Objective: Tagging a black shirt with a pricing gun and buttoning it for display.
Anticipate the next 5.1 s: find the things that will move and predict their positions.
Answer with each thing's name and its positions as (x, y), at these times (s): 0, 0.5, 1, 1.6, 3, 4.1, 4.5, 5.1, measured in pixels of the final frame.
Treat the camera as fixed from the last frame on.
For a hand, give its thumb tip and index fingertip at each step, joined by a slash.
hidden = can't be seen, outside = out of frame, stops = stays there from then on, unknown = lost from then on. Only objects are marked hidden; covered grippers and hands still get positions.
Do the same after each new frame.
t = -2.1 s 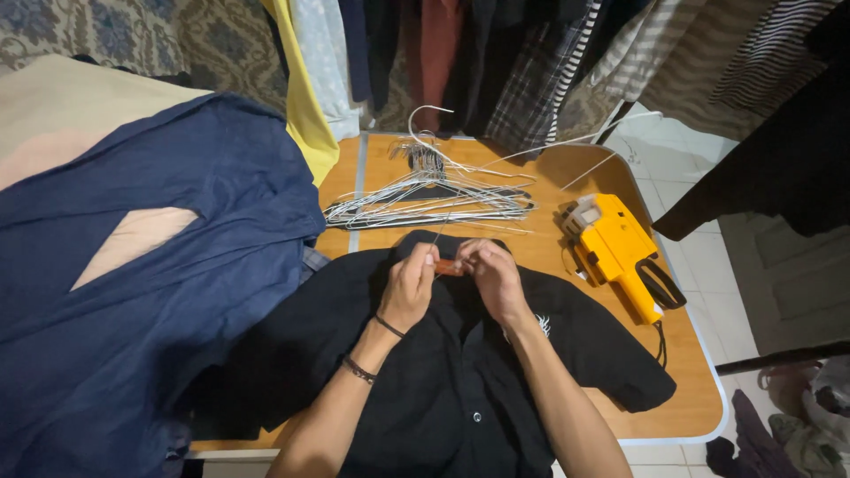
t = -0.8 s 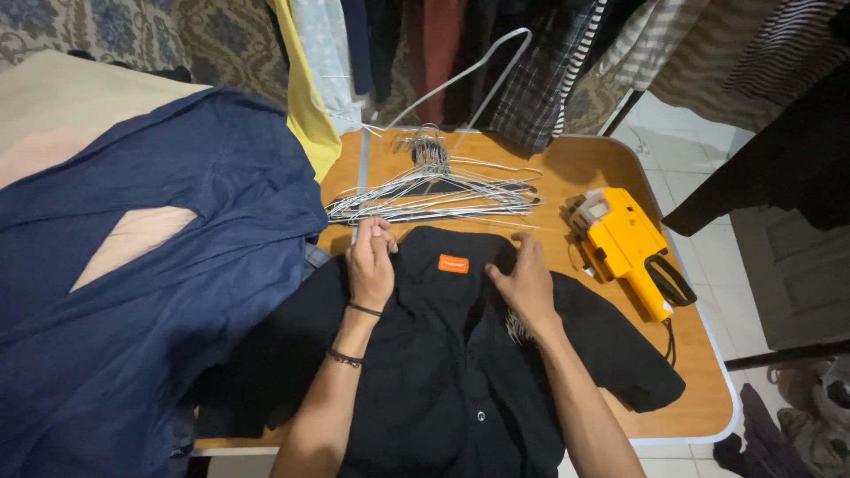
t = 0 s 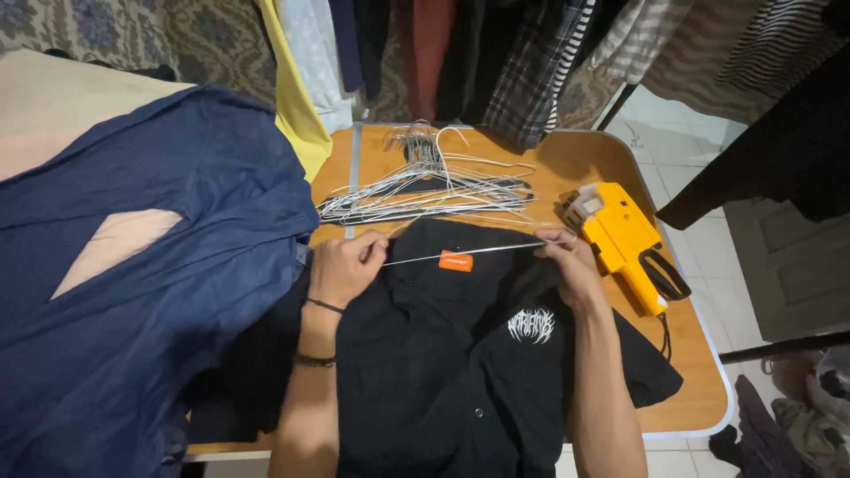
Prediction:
white wire hanger: (450, 223) (414, 225) (438, 242) (497, 255) (496, 251) (489, 233) (484, 240) (454, 226)
left hand: (382, 242)/(382, 243) (337, 236)/(331, 235) (375, 245)/(360, 248) (447, 265)/(422, 275) (412, 268)/(409, 246) (470, 274)/(472, 261) (433, 248)/(425, 231) (403, 250)/(390, 227)
right hand: (542, 250)/(537, 236) (543, 248)/(539, 234) (542, 250)/(539, 233) (520, 250)/(521, 237) (547, 228)/(543, 234) (480, 260)/(486, 267) (510, 226)/(510, 232) (449, 215)/(461, 221)

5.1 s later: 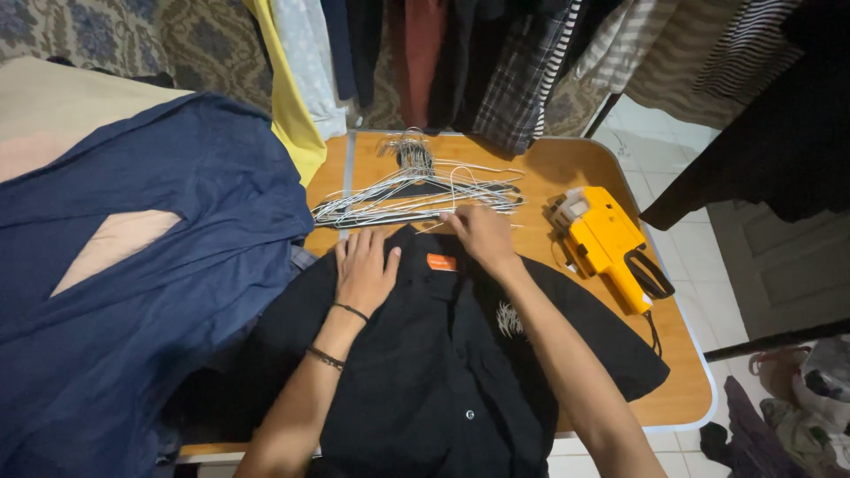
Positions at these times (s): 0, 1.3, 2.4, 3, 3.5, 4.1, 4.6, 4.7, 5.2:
left hand: (397, 252)/(385, 229) (417, 262)/(404, 232) (414, 265)/(400, 230) (425, 255)/(401, 228) (436, 248)/(414, 222) (436, 287)/(442, 272) (431, 293)/(434, 282) stops
right hand: (442, 217)/(454, 223) (470, 222)/(470, 218) (596, 279)/(637, 252) (600, 276)/(644, 256) (612, 272)/(642, 248) (604, 281)/(627, 260) (599, 280)/(626, 261) (599, 279)/(625, 259) (601, 278)/(626, 254)

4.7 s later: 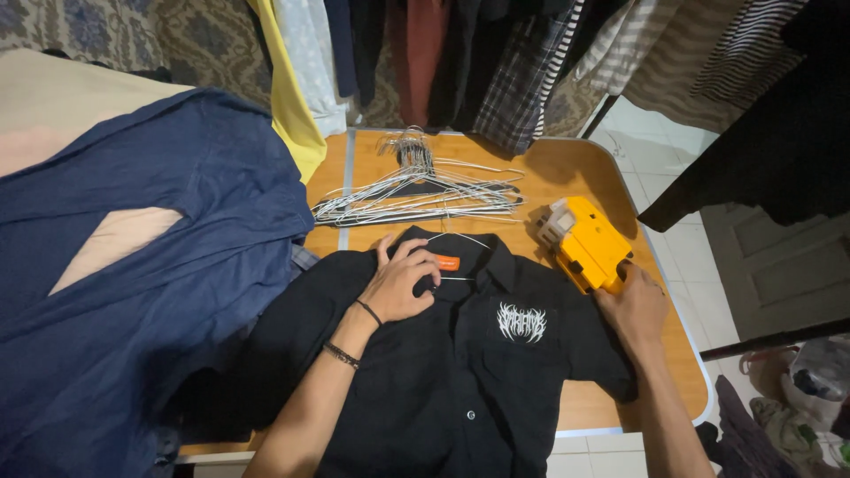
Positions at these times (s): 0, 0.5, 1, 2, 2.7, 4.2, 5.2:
yellow pricing gun: (594, 250) (593, 246) (593, 225) (487, 260) (495, 260) (599, 234) (597, 238)
left hand: (429, 296)/(431, 287) (427, 292)/(426, 286) (427, 278)/(422, 279) (427, 265)/(420, 231) (429, 266)/(422, 235) (435, 268)/(433, 261) (433, 274)/(443, 257)
right hand: (597, 288)/(624, 268) (598, 286)/(625, 263) (612, 277)/(619, 249) (518, 287)/(530, 292) (528, 285)/(540, 293) (596, 274)/(627, 256) (590, 279)/(625, 257)

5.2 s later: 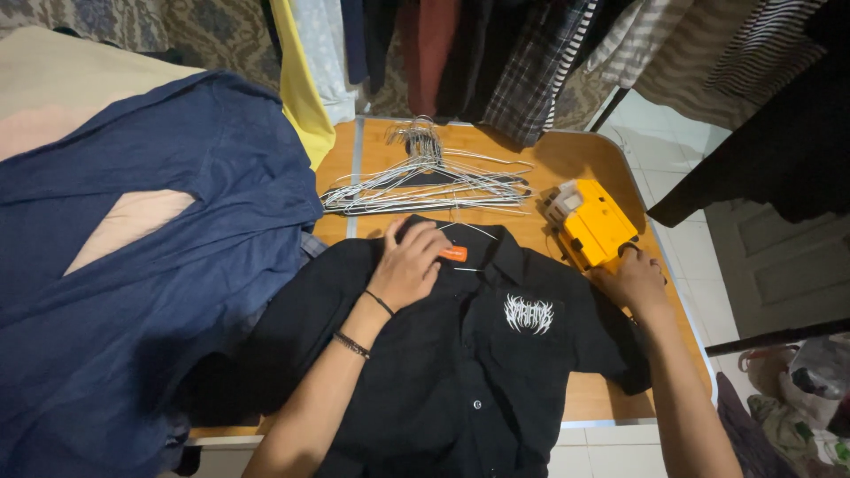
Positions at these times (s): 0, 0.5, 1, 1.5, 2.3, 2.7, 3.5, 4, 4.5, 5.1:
left hand: (436, 265)/(447, 248) (453, 301)/(454, 294) (453, 305)/(453, 296) (452, 302)/(452, 294) (459, 294)/(452, 286) (460, 294)/(452, 288) (460, 294)/(461, 282) (458, 304)/(468, 297) (460, 305)/(461, 295) (461, 304)/(459, 297)
right hand: (592, 273)/(627, 251) (461, 293)/(494, 309) (473, 291)/(478, 297) (475, 288)/(480, 299) (473, 288)/(468, 290) (472, 289)/(468, 290) (473, 296)/(469, 293) (466, 304)/(467, 303) stops

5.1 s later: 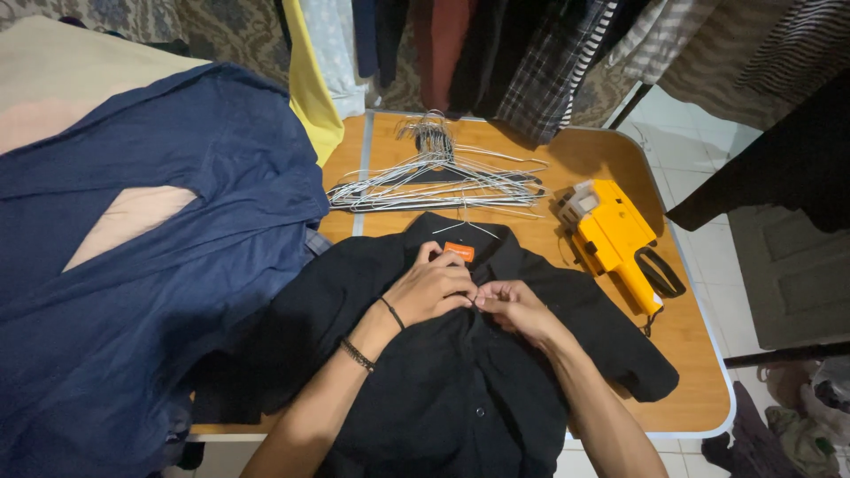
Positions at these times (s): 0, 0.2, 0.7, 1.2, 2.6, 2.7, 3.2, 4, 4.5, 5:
left hand: (470, 306)/(468, 298) (466, 313)/(463, 305) (463, 309)/(467, 290) (446, 273)/(452, 260) (450, 266)/(451, 260) (450, 266)/(450, 261) (451, 264)/(450, 259) (456, 265)/(456, 262) stops
right hand: (476, 301)/(475, 305) (476, 300)/(477, 306) (479, 300)/(479, 298) (489, 282)/(501, 281) (489, 268)/(498, 265) (489, 267)/(496, 263) (479, 272)/(489, 254) (475, 271)/(487, 272) (474, 269)/(490, 273) (471, 271)/(487, 282)

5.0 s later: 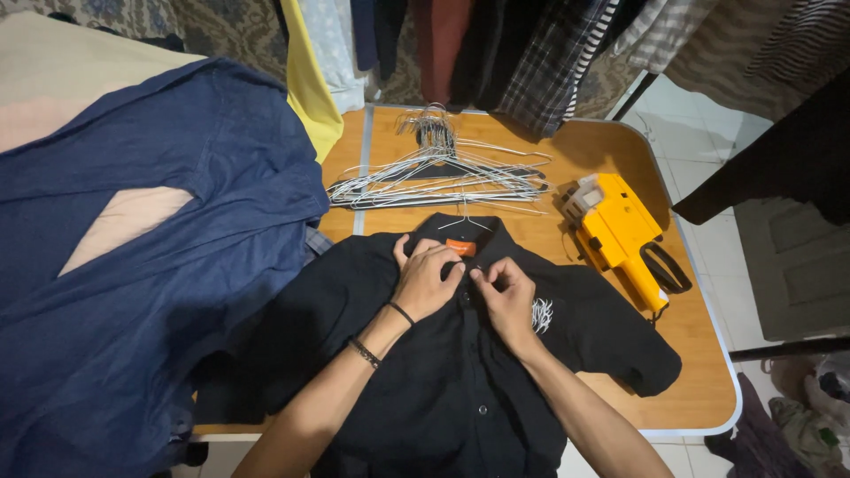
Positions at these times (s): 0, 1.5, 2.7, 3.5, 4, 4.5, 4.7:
right hand: (476, 272)/(492, 283) (469, 276)/(490, 279) (460, 274)/(482, 283) (471, 270)/(474, 254) (487, 276)/(486, 270) (483, 273)/(500, 270) (481, 274)/(495, 271)

